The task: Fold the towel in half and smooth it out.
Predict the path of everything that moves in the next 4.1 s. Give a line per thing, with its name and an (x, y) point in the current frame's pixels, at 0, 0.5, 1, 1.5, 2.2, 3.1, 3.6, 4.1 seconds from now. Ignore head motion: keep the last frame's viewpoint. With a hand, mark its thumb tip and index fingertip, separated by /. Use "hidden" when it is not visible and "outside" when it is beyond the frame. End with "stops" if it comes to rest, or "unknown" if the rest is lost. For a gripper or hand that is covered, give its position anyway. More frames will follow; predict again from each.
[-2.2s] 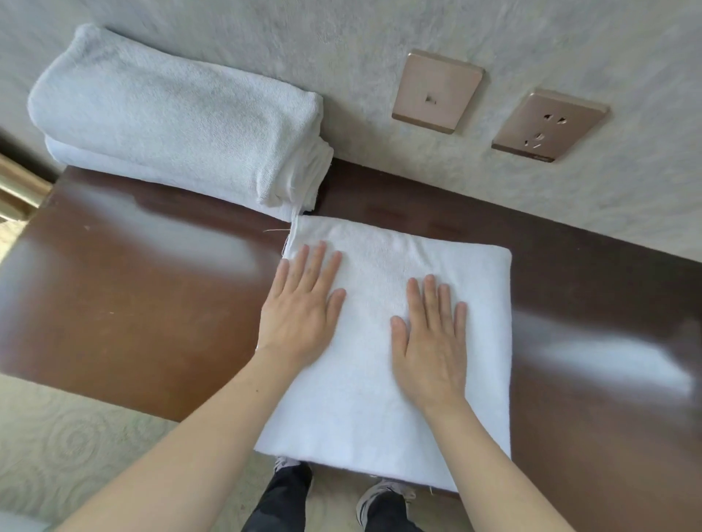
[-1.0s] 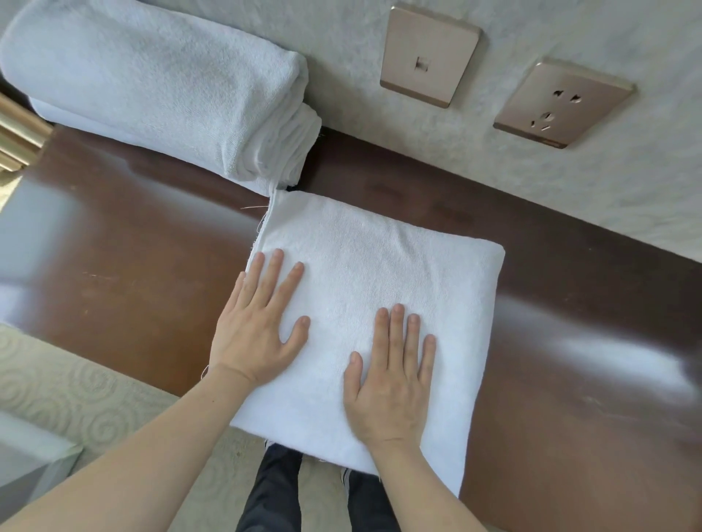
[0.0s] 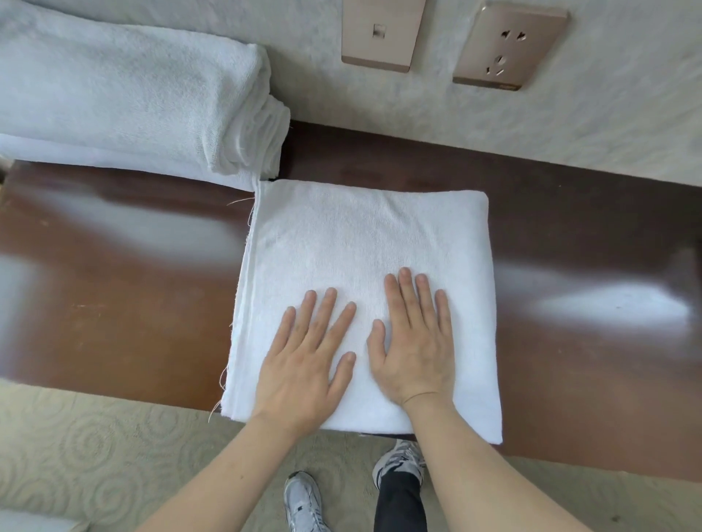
left hand: (349, 351)/(346, 303) (360, 342)/(356, 298) (387, 240)/(374, 194) (384, 240)/(370, 193) (383, 238)/(372, 194) (385, 236)/(373, 192) (384, 236)/(372, 191) (381, 240)/(371, 198)
right hand: (381, 321)/(396, 277) (386, 319)/(396, 276) (384, 321)/(395, 277) (420, 273)/(410, 249) (405, 255)/(418, 217) (419, 331)/(454, 292) (434, 363)/(477, 327) (421, 222)/(432, 192)

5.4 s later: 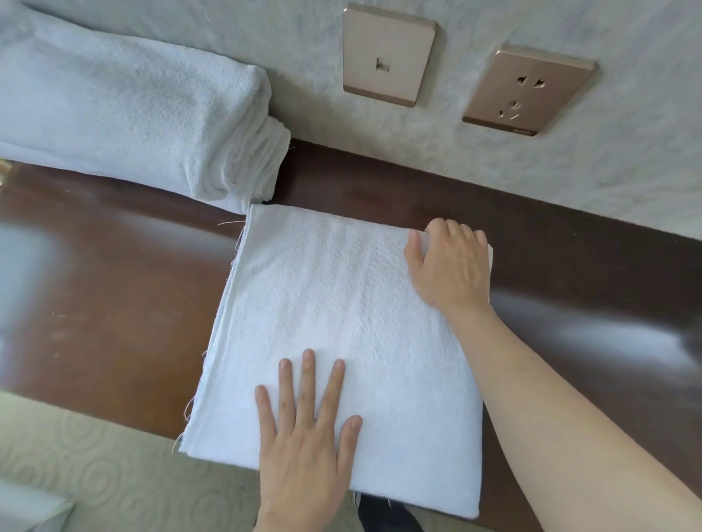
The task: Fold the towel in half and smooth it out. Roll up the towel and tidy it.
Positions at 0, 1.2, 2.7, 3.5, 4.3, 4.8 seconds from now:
folded white towel: (349, 351) (421, 342) (449, 318) (442, 254) (432, 261) (439, 268)
left hand: (349, 416)/(332, 364) (410, 296)/(433, 249) (399, 392)/(396, 374) (415, 188)/(400, 184) (381, 208)/(371, 177) (348, 190)/(336, 234)
right hand: (416, 231)/(432, 251) (525, 393)/(540, 405) (493, 427)/(498, 379) (531, 216)/(552, 210) (523, 233)/(537, 215) (549, 238)/(540, 278)

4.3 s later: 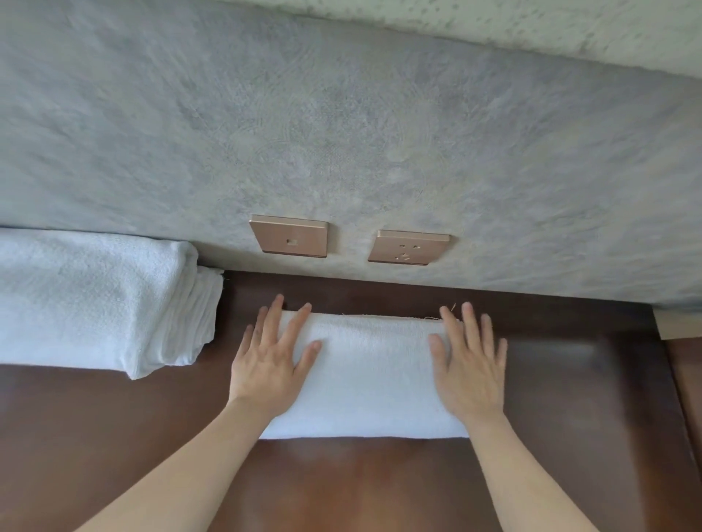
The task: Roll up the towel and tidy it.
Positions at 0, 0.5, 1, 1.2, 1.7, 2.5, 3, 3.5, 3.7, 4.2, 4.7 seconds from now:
folded white towel: (367, 376) (376, 378) (241, 409) (55, 382) outside (6, 292) outside stops
left hand: (315, 340)/(303, 304) (283, 330)/(280, 361) (40, 336)/(94, 387) outside outside outside outside outside outside outside outside
right hand: (438, 336)/(448, 310) (459, 334)/(463, 359) (373, 327)/(364, 340) (241, 289)/(250, 310) (144, 225)/(182, 253) (135, 230)/(177, 268) (114, 238)/(147, 238) (19, 293)/(73, 238) (32, 283)/(116, 238) (38, 284)/(113, 227) (39, 298)/(111, 242)

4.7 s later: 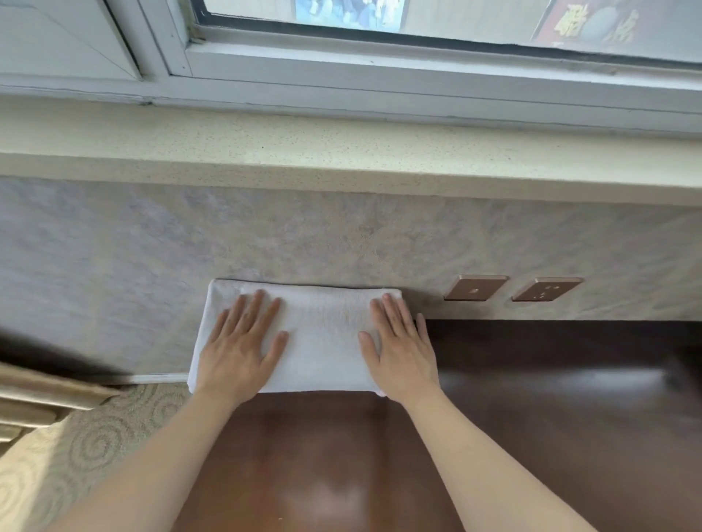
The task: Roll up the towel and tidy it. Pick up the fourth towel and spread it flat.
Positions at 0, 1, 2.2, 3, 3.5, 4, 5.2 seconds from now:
loose white towel: hidden outside outside outside outside outside (582, 432)
left hand: (281, 332)/(274, 298) outside outside outside outside outside (545, 461)/(538, 466)
right hand: (364, 332)/(375, 298) outside outside outside outside outside (551, 464)/(550, 456)

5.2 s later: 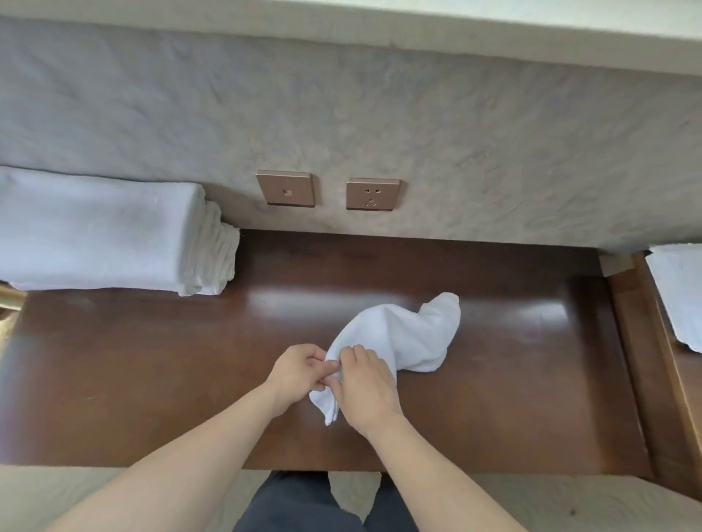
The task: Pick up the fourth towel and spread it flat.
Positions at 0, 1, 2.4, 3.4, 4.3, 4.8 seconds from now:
loose white towel: (386, 342) (392, 355) (345, 343) (442, 355) (443, 362) (452, 351)
left hand: (337, 366)/(330, 369) (325, 329)/(327, 336) (450, 368)/(452, 320) (469, 276)/(483, 289) (506, 361)/(513, 327) (517, 356)/(532, 306)
right hand: (329, 367)/(341, 361) (435, 344)/(438, 344) (457, 384)/(477, 361) (481, 363)/(437, 374) (507, 367)/(531, 352) (540, 356)/(557, 334)

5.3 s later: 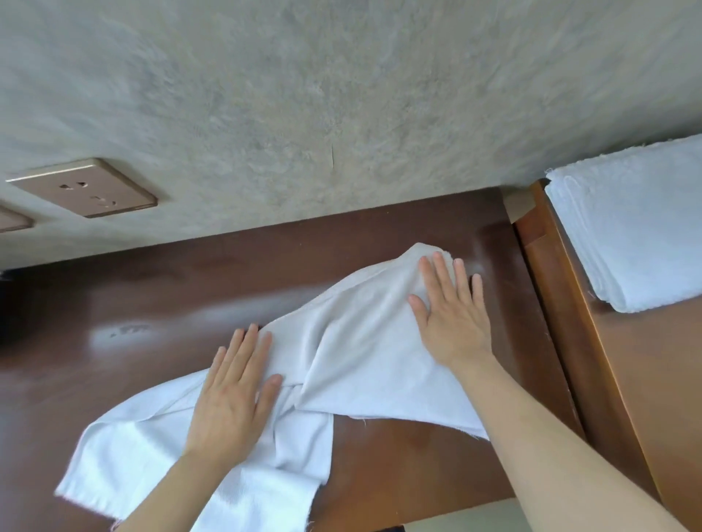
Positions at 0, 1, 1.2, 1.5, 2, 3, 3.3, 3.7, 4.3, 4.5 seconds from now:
loose white towel: (302, 384) (252, 382) (244, 379) (244, 372) (235, 365) (237, 387) (219, 411) (210, 427) (212, 447) (202, 454)
left hand: (275, 373)/(266, 334) (142, 408)/(106, 356) (127, 395)/(103, 338) (110, 392)/(100, 324) (85, 387)/(89, 330) (140, 487)/(125, 425) outside/(125, 468) outside/(112, 495) (110, 447)/(95, 391) (92, 454)/(87, 396)
right hand: (419, 294)/(432, 259) (266, 391)/(335, 329) (259, 402)/(330, 343) (302, 389)/(367, 333) (345, 363)/(389, 322) (340, 378)/(384, 333) (228, 432)/(260, 372) (146, 471)/(172, 405) (169, 510)/(215, 445) (147, 481)/(189, 422)

